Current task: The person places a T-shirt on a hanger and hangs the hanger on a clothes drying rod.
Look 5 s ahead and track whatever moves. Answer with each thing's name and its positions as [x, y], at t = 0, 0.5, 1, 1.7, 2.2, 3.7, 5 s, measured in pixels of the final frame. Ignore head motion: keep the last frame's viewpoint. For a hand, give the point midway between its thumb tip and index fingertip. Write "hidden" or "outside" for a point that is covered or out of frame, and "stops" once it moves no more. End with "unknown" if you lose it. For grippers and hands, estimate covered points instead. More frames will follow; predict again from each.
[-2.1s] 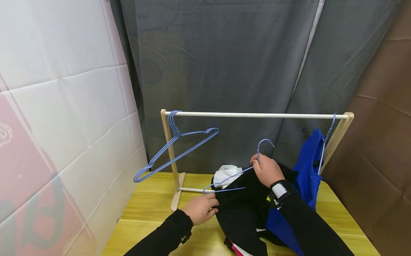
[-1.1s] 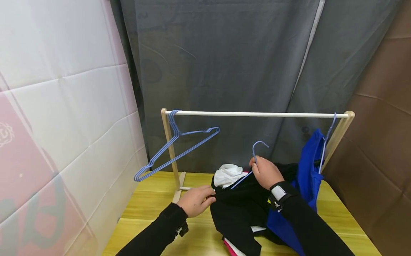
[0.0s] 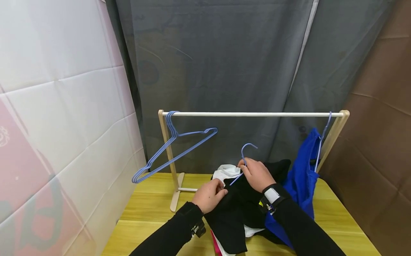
black T-shirt: [240, 206] [242, 204] [245, 200] [246, 196] [249, 194] [282, 196] [283, 176]
blue wire hanger: [245, 164] [247, 164] [245, 166] [238, 161] [234, 155] [297, 132] [297, 134]
left hand: [230, 191] [229, 194] [226, 193] [221, 189] [222, 187] [289, 168] [257, 172]
right hand: [244, 166] [251, 164] [272, 160] [299, 160] [286, 157] [300, 132] [262, 145]

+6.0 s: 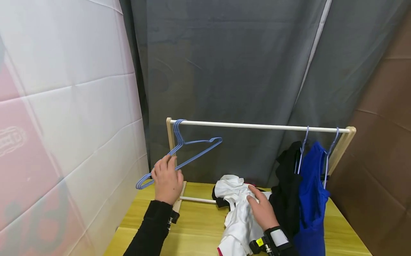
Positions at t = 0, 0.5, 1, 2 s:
blue wire hanger: [183, 144] [184, 143] [188, 144] [196, 153]
left hand: [183, 165] [178, 164] [183, 173] [195, 188]
right hand: [253, 191] [261, 197] [263, 201] [261, 204]

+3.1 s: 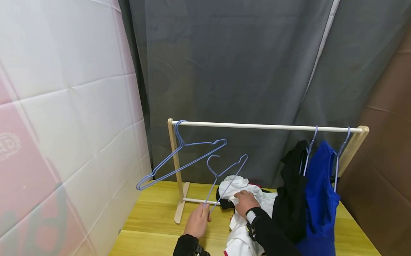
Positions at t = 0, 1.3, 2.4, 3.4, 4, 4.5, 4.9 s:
blue wire hanger: [218, 177] [215, 183] [211, 185] [209, 184] [217, 191] [220, 193] [224, 189]
left hand: [213, 209] [210, 215] [207, 218] [206, 217] [209, 223] [209, 224] [212, 219]
right hand: [241, 201] [238, 204] [255, 200] [249, 190] [268, 177] [268, 173] [268, 172]

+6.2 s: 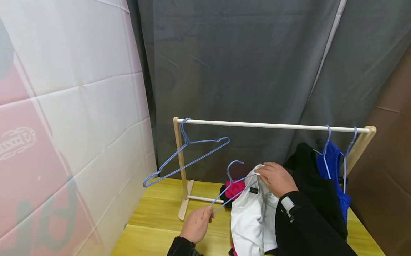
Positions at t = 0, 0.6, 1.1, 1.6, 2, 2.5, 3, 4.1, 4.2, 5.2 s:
white T-shirt: [252, 212] [250, 218] [251, 218] [252, 219] [250, 219] [249, 218] [247, 220] [248, 218] [248, 218] [250, 213]
blue wire hanger: [232, 183] [240, 179] [247, 177] [249, 179] [263, 175] [267, 175] [259, 175] [255, 175] [255, 175] [250, 176]
left hand: [218, 212] [226, 210] [236, 207] [236, 214] [225, 216] [221, 218] [229, 206] [238, 205] [238, 204] [232, 202]
right hand: [262, 174] [246, 182] [251, 183] [253, 184] [265, 180] [270, 179] [263, 181] [258, 181] [258, 181] [295, 168]

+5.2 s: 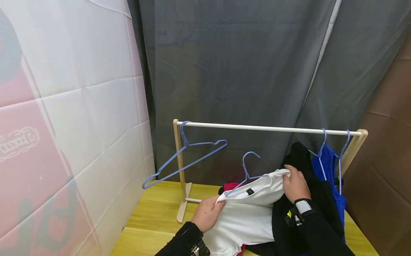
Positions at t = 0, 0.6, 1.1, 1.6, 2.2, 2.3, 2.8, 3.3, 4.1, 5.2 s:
white T-shirt: [247, 213] [249, 209] [250, 211] [263, 208] [283, 184] [286, 181] [287, 182] [288, 182] [282, 190] [282, 190]
blue wire hanger: [247, 177] [238, 171] [246, 171] [262, 164] [290, 149] [293, 148] [301, 152] stops
left hand: [230, 203] [226, 199] [234, 201] [258, 208] [291, 197] [294, 196] [302, 194] [299, 197] [253, 206] [175, 175]
right hand: [291, 169] [300, 175] [267, 171] [266, 168] [293, 153] [296, 152] [303, 152] [303, 160] [269, 190] [266, 218]

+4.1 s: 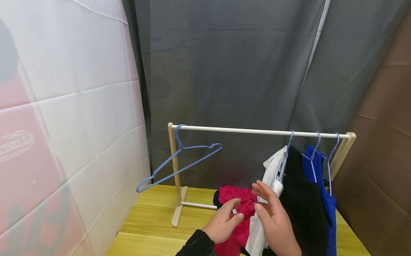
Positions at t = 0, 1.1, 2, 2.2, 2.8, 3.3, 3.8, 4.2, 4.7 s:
blue wire hanger: [182, 149] [182, 149] [184, 148] [185, 149] [187, 147] [194, 163] [203, 184] [204, 188] [205, 192]
pink T-shirt: [239, 206] [239, 206] [239, 206] [239, 206] [239, 206] [239, 206] [239, 206] [239, 206] [231, 204]
left hand: [247, 208] [169, 178] [170, 177] [176, 177] [184, 177] [194, 193] [200, 214] [202, 218] [205, 223]
right hand: [261, 192] [260, 220] [264, 225] [264, 225] [265, 229] [264, 230] [252, 226] [236, 201] [244, 203]

